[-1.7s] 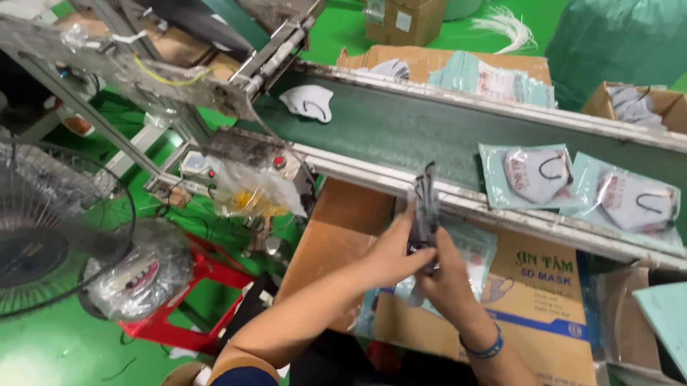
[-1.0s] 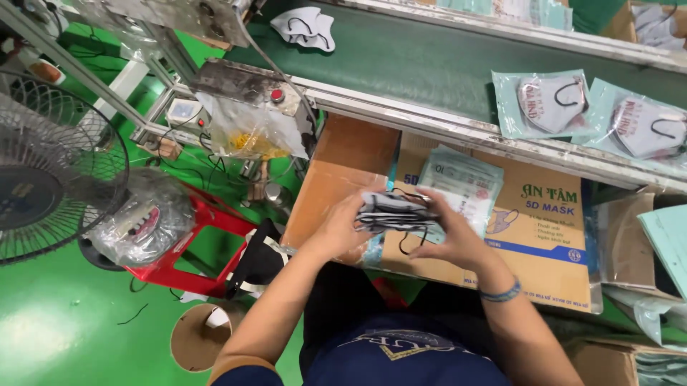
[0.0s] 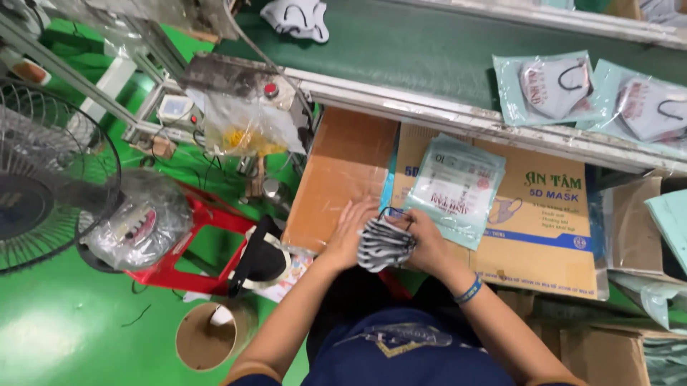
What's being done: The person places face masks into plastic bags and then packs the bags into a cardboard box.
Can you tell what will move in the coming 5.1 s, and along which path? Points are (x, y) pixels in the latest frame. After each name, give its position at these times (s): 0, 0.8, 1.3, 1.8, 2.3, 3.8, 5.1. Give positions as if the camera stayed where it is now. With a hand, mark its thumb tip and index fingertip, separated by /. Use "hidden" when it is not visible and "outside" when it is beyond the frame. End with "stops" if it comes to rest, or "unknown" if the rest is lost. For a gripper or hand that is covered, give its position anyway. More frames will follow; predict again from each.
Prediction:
stack of grey face masks: (385, 242) (412, 268) (433, 281) (433, 268) (424, 210) (444, 283) (601, 99)
teal plastic mask bag: (455, 190) (455, 190) (460, 183) (465, 193) (476, 202) (441, 281) (609, 94)
stack of grey face masks: (296, 18) (296, 18) (296, 18) (296, 18) (296, 18) (296, 18) (357, 30)
left hand: (377, 239)/(377, 212) (402, 265)/(412, 227) (423, 279)/(435, 263) (418, 269)/(432, 250) (414, 216)/(417, 200) (425, 274)/(418, 268) (365, 33)/(376, 26)
right hand: (385, 258)/(390, 222) (448, 234)/(448, 225) (451, 241)/(453, 231) (446, 205)/(438, 203) (423, 229)/(428, 195) (468, 275)/(466, 234) (532, 227)/(534, 221)

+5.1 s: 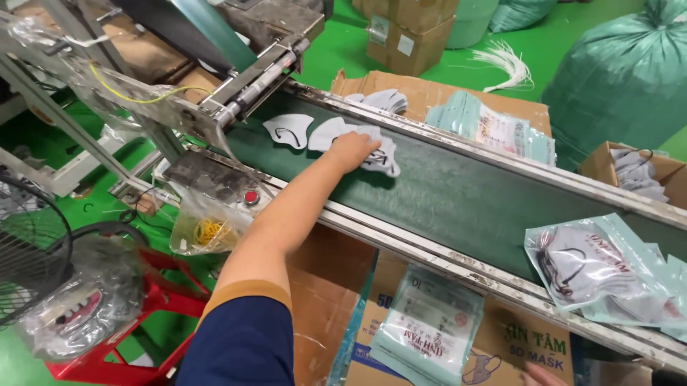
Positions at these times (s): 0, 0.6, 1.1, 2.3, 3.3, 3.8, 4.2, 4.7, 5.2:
stack of grey face masks: (360, 147) (435, 307) (361, 347) outside (393, 383) (404, 342) outside outside outside
teal plastic mask bag: (429, 325) (429, 325) (429, 325) (429, 325) (434, 326) (450, 357) outside outside outside
left hand: (366, 154)/(376, 149) (407, 343)/(403, 262) (353, 376)/(356, 322) outside/(359, 384) (375, 385)/(388, 364) (392, 353)/(395, 336) outside outside outside
right hand: (519, 371)/(522, 364) (425, 350)/(445, 322) (369, 385)/(377, 338) outside/(393, 373) (431, 361)/(418, 351) (390, 384)/(400, 346) outside outside outside

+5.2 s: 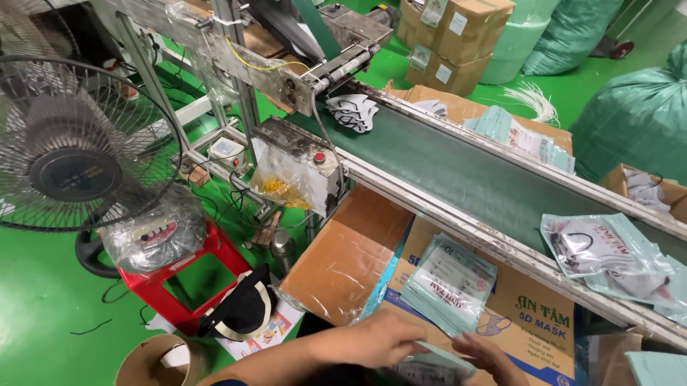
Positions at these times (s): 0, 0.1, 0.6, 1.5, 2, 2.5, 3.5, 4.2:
stack of grey face masks: (432, 371) (431, 364) (605, 244) stops
teal plastic mask bag: (434, 365) (432, 358) (609, 239) stops
stack of grey face masks: (352, 112) (352, 112) (352, 112) (352, 112) (352, 112) (402, 139) (438, 291) (404, 327)
left hand: (418, 352)/(419, 345) (421, 338)/(427, 326) (389, 290)/(391, 274) (365, 279)/(361, 268) (368, 278)/(365, 265) (403, 163)/(416, 123) (425, 292)/(423, 226) (401, 348)/(414, 293)
right hand: (466, 377)/(464, 332) (463, 373)/(462, 341) (579, 253)/(607, 244) (465, 332)/(491, 319) (465, 333)/(489, 319) (473, 337)/(492, 325) (443, 312)/(452, 291) (406, 353)/(420, 320)

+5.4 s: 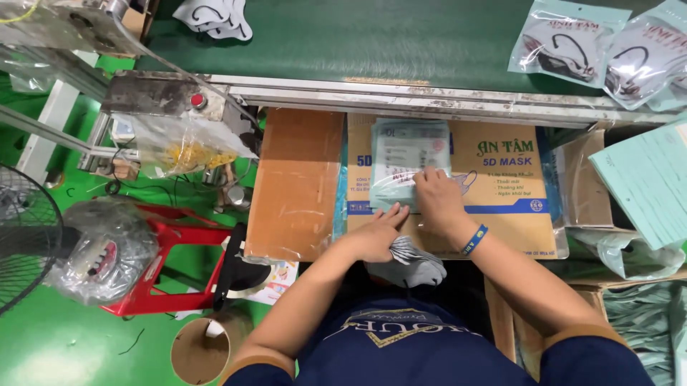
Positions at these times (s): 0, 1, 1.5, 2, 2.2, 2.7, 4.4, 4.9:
stack of grey face masks: (409, 263) (405, 183) (426, 256) (419, 269) (418, 273) (409, 238) (592, 48) (592, 48)
teal plastic mask bag: (410, 164) (416, 171) (424, 248) (421, 254) (422, 259) (397, 220) (597, 44) (597, 44)
stack of grey face masks: (215, 17) (215, 17) (215, 17) (215, 17) (215, 17) (215, 17) (215, 17) (272, 19)
left hand: (386, 254)/(401, 244) (390, 215)/(395, 196) (409, 261)/(409, 249) (398, 252)/(388, 249) (396, 259)/(381, 256) (334, 217)/(330, 198) (302, 122)/(285, 76) (277, 44)/(273, 16)
right hand: (420, 199)/(417, 185) (388, 223)/(386, 192) (428, 242)/(423, 229) (439, 238)/(432, 226) (452, 239)/(444, 228) (438, 225)/(435, 200) unknown

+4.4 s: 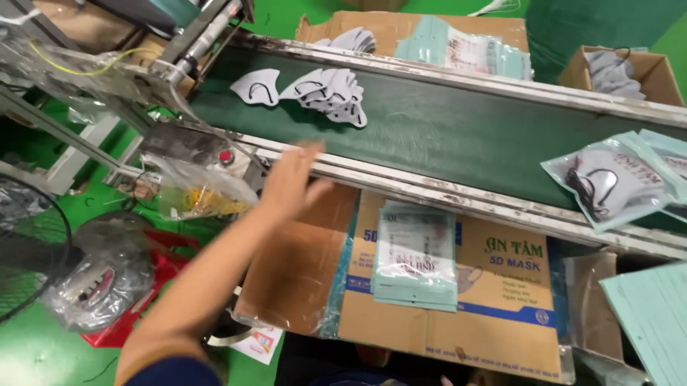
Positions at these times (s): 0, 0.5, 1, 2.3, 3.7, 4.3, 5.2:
stack of grey face masks: (327, 94) (324, 80) (332, 98) (377, 268) (416, 276) (413, 312) (398, 259)
teal plastic mask bag: (415, 255) (415, 255) (415, 255) (415, 255) (415, 255) (432, 227) (472, 250)
left hand: (329, 184)/(321, 145) (318, 105)/(319, 82) (323, 97)/(310, 99) (362, 223)/(369, 218) (380, 319)/(384, 247) (400, 309)/(415, 260) (396, 261)/(400, 249)

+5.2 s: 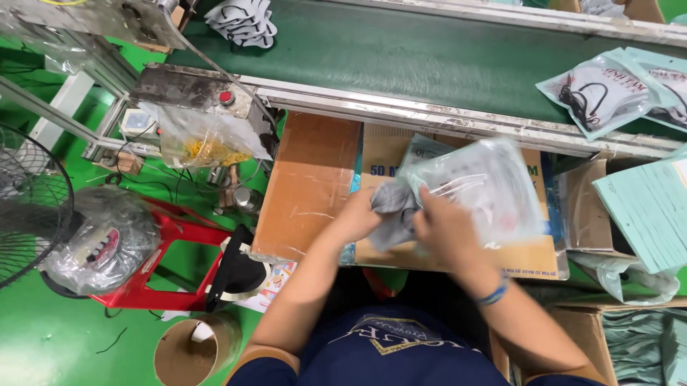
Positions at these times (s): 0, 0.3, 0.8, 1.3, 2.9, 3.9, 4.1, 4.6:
stack of grey face masks: (399, 212) (425, 215) (424, 248) (422, 286) (534, 47) stops
teal plastic mask bag: (474, 194) (427, 210) (397, 267) (418, 271) (527, 57) stops
stack of grey face masks: (242, 23) (242, 23) (242, 23) (242, 23) (314, 29) (386, 230) (388, 231) (395, 245)
left hand: (398, 214)/(400, 202) (400, 227)/(417, 222) (414, 282)/(412, 279) (393, 260)/(389, 237) (324, 35)/(325, 26) (374, 251)/(375, 203) (372, 247)/(376, 223) (390, 259)/(389, 217)
right hand: (417, 218)/(421, 192) (404, 255)/(403, 221) (429, 272)/(426, 265) (425, 265)/(421, 257) (470, 202)/(472, 199) (399, 239)/(400, 223) (392, 250)/(398, 219) (398, 253)/(408, 227)

